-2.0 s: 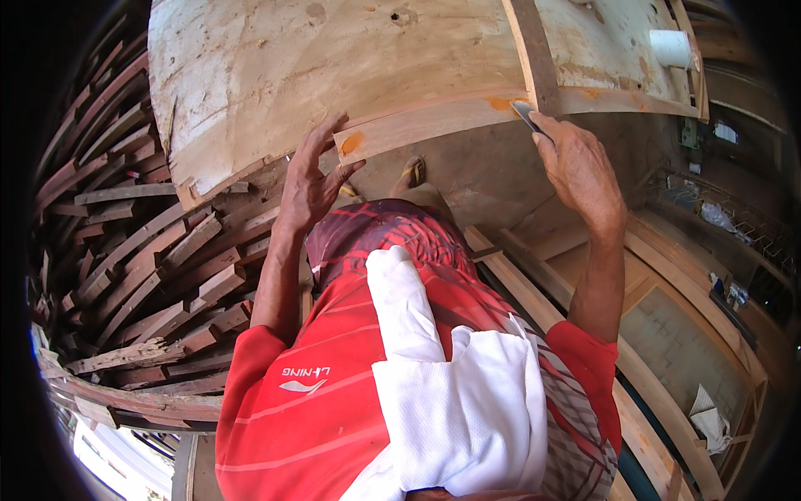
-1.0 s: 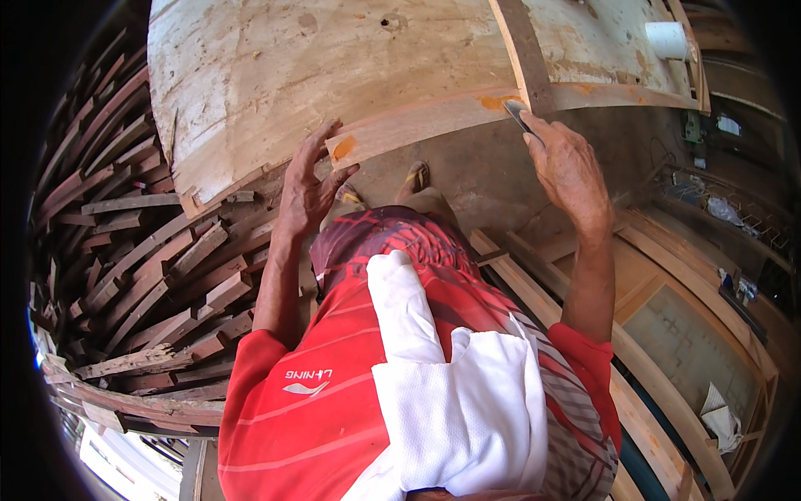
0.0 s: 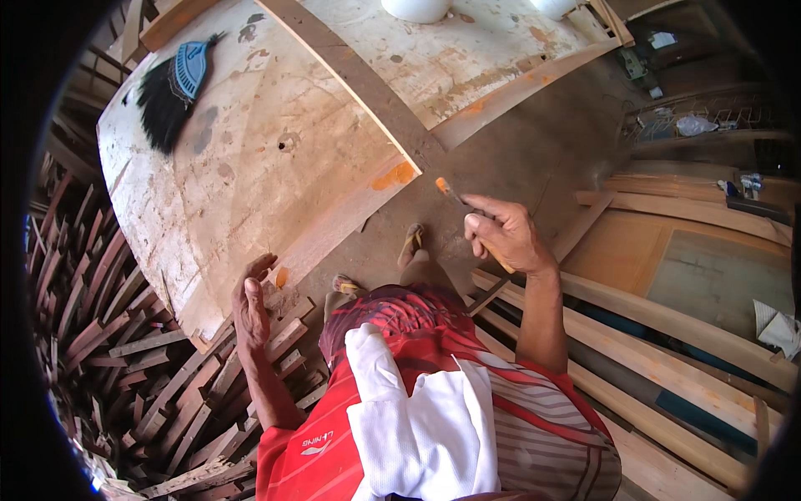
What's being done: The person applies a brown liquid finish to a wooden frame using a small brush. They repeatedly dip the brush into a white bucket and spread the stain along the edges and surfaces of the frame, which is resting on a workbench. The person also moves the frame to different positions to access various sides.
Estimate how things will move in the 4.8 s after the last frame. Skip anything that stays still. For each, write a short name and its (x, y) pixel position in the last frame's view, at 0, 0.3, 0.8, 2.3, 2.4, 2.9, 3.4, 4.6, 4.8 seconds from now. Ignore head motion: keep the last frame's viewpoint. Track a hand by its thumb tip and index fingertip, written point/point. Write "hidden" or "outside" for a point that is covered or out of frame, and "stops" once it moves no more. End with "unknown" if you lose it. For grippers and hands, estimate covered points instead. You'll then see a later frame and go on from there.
putty knife with wooden handle: (473, 212) (528, 180) (511, 146) (531, 98) (536, 92) (534, 50) outside outside outside
plain white bucket of brown filler: (417, 8) (417, 8) (417, 8) (417, 8) (417, 8) (417, 8) outside outside outside
left hand: (253, 278)/(268, 255) (290, 195)/(280, 179) (418, 135)/(411, 115) (413, 48)/(406, 17) (421, 19)/outside outside outside outside outside
right hand: (470, 218)/(456, 201) (534, 170)/(515, 161) (515, 151)/(504, 130) (541, 104)/(530, 90) (544, 97)/(533, 85) (540, 55)/(530, 44) outside outside outside

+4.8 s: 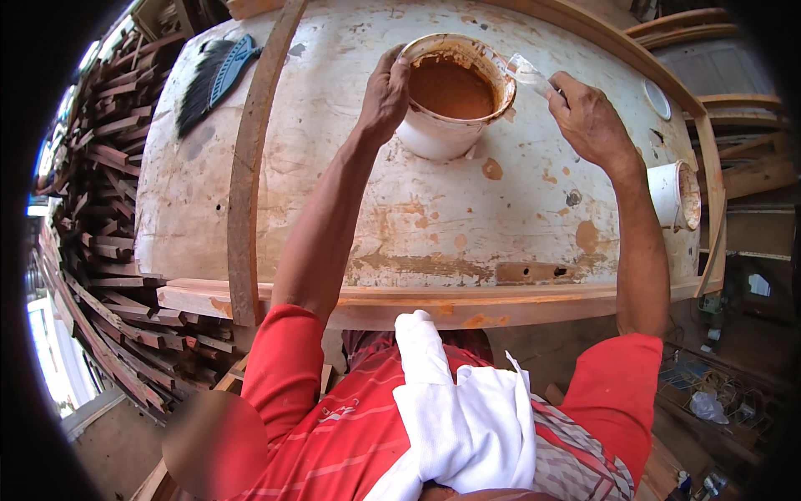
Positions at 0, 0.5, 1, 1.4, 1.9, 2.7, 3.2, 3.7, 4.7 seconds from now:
putty knife with wooden handle: (546, 86) (510, 84) (506, 114) (494, 78) (553, 82) (574, 184) (534, 198) (538, 181) (508, 199)
plain white bucket of brown filler: (452, 98) (445, 117) (445, 116) (446, 115) (441, 120) (462, 112) (457, 117) stops
left hand: (403, 59)/(406, 47) (398, 99)/(383, 90) (400, 94)/(397, 81) (399, 94)/(399, 79) (402, 97)/(401, 80) (428, 103)/(416, 80) (274, 89)/(246, 63) (262, 89)/(247, 81) (280, 81)/(268, 80)
right hand: (550, 93)/(559, 96) (523, 90)/(532, 83) (504, 102)/(517, 98) (494, 81)/(513, 77) (561, 112)/(543, 73) (553, 212)/(575, 180) (528, 215)/(552, 183) (517, 195)/(544, 163) (509, 226)/(525, 191)

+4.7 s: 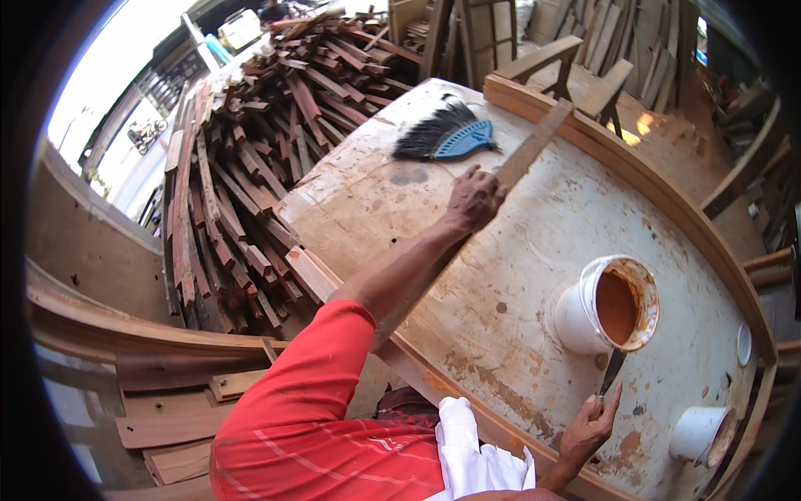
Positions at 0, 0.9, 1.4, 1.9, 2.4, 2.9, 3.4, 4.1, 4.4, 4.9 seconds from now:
putty knife with wooden handle: (606, 385) outside hidden hidden (743, 429) (728, 342) (731, 338) (758, 391) hidden (709, 349)
plain white bucket of brown filler: (606, 307) (606, 307) (606, 307) (622, 328) (634, 340) (625, 347) (616, 338) (645, 350) (659, 358) (662, 365)
round white bucket lid: (743, 343) (743, 343) (743, 343) (743, 343) (743, 343) (743, 343) (745, 340) (740, 389) (768, 364) (682, 359)
left hand: (507, 190)/(497, 181) (476, 166)/(467, 151) (536, 228)/(534, 213) (616, 327)/(593, 303) (633, 345)/(609, 323) (617, 348)/(600, 328) (602, 344)/(584, 326) (636, 340)/(626, 325) (646, 347)/(634, 332) (665, 331)/(653, 302)
right hand: (595, 403)/(620, 385) outside unknown

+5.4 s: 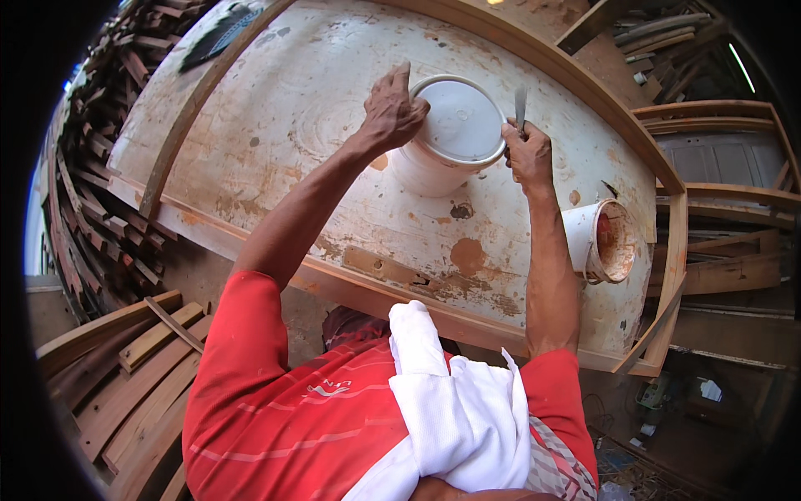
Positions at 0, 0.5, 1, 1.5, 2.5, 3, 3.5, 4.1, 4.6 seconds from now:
putty knife with wooden handle: (521, 123) (620, 139) (516, 161) (496, 133) (565, 111) (491, 179) (568, 101) (595, 290) (607, 345)
plain white bucket of brown filler: (447, 142) (452, 143) (462, 146) (462, 146) (462, 146) (462, 146) (440, 128) (449, 141) (552, 146)
round white bucket lid: (457, 120) (473, 128) (477, 128) (477, 128) (477, 128) (477, 128) (443, 111) (459, 125) (574, 132)
left hand: (427, 89)/(412, 61) (455, 85)/(452, 62) (474, 84)/(467, 40) (459, 91)/(436, 52) (448, 83)/(434, 56) (476, 40)/(462, 2) (430, 84)/(420, 59) (441, 130)/(414, 114) (547, 130)/(526, 120)
right hand: (504, 120)/(502, 122) (568, 146)/(595, 117) (512, 184)/(525, 162) (502, 163)/(500, 128) (530, 165)/(554, 131) (489, 213)/(504, 178) (542, 168)/(579, 135) (574, 315)/(593, 304) (596, 359)/(610, 348)

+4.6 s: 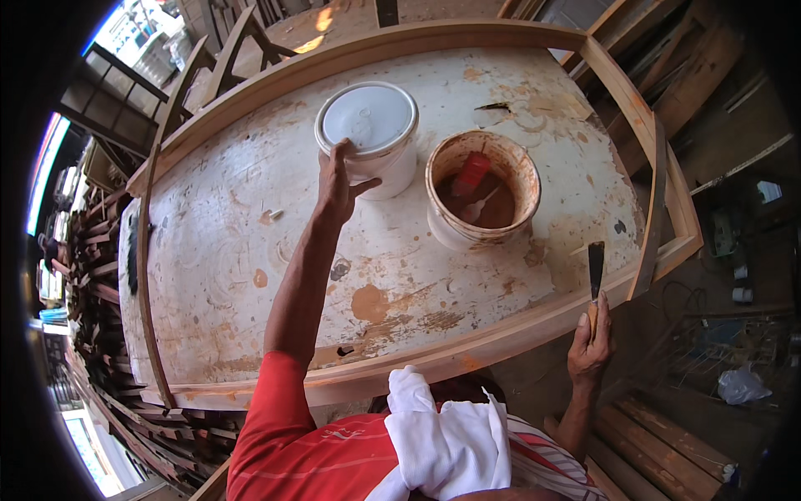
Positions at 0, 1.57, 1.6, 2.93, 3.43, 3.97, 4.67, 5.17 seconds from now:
putty knife with wooden handle: (595, 294) (673, 264) (679, 264) (727, 210) (763, 219) (769, 191) (679, 194) (660, 154)
plain white bucket of brown filler: (369, 148) (473, 83) stops
round white bucket lid: (367, 119) (478, 55) stops
right hand: (588, 320)/(601, 297) (676, 280)/(677, 278) (679, 280)/(680, 278) (729, 221)/(723, 216) (771, 220)/(770, 207) (774, 186)/(770, 172) (682, 201)/(678, 197) (665, 160)/(659, 157)

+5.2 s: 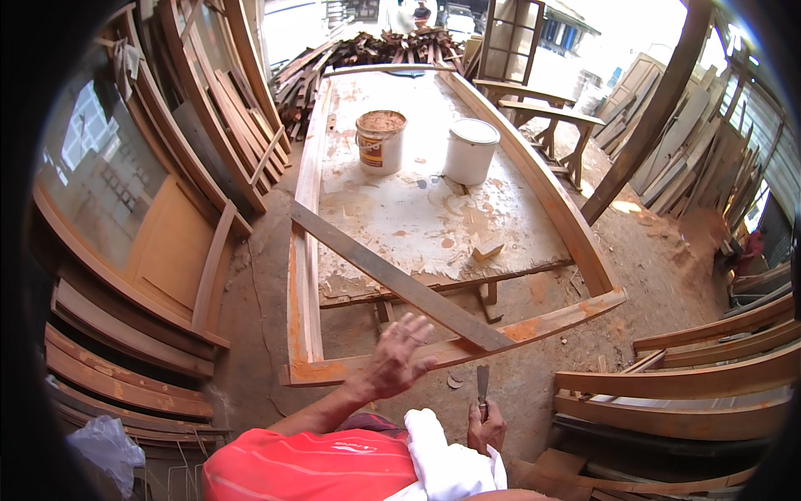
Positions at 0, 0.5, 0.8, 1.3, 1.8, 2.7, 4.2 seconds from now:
putty knife with wooden handle: (483, 401) (557, 388) (548, 351) (539, 298) (531, 310) stops
large braced wooden door frame: (310, 163) (310, 163) (310, 163) (310, 163) (352, 139) (360, 139) (373, 130)
left hand: (435, 363)/(429, 327) (396, 313)/(392, 316) (405, 315)/(387, 301) (408, 324)/(394, 312) (416, 329)/(397, 326) (415, 327)/(397, 335) (416, 326)/(398, 338)
right hand: (473, 408)/(480, 405) (551, 397)/(552, 394) (543, 362)/(545, 359) (534, 307)/(538, 297) (526, 319)/(533, 306) stops

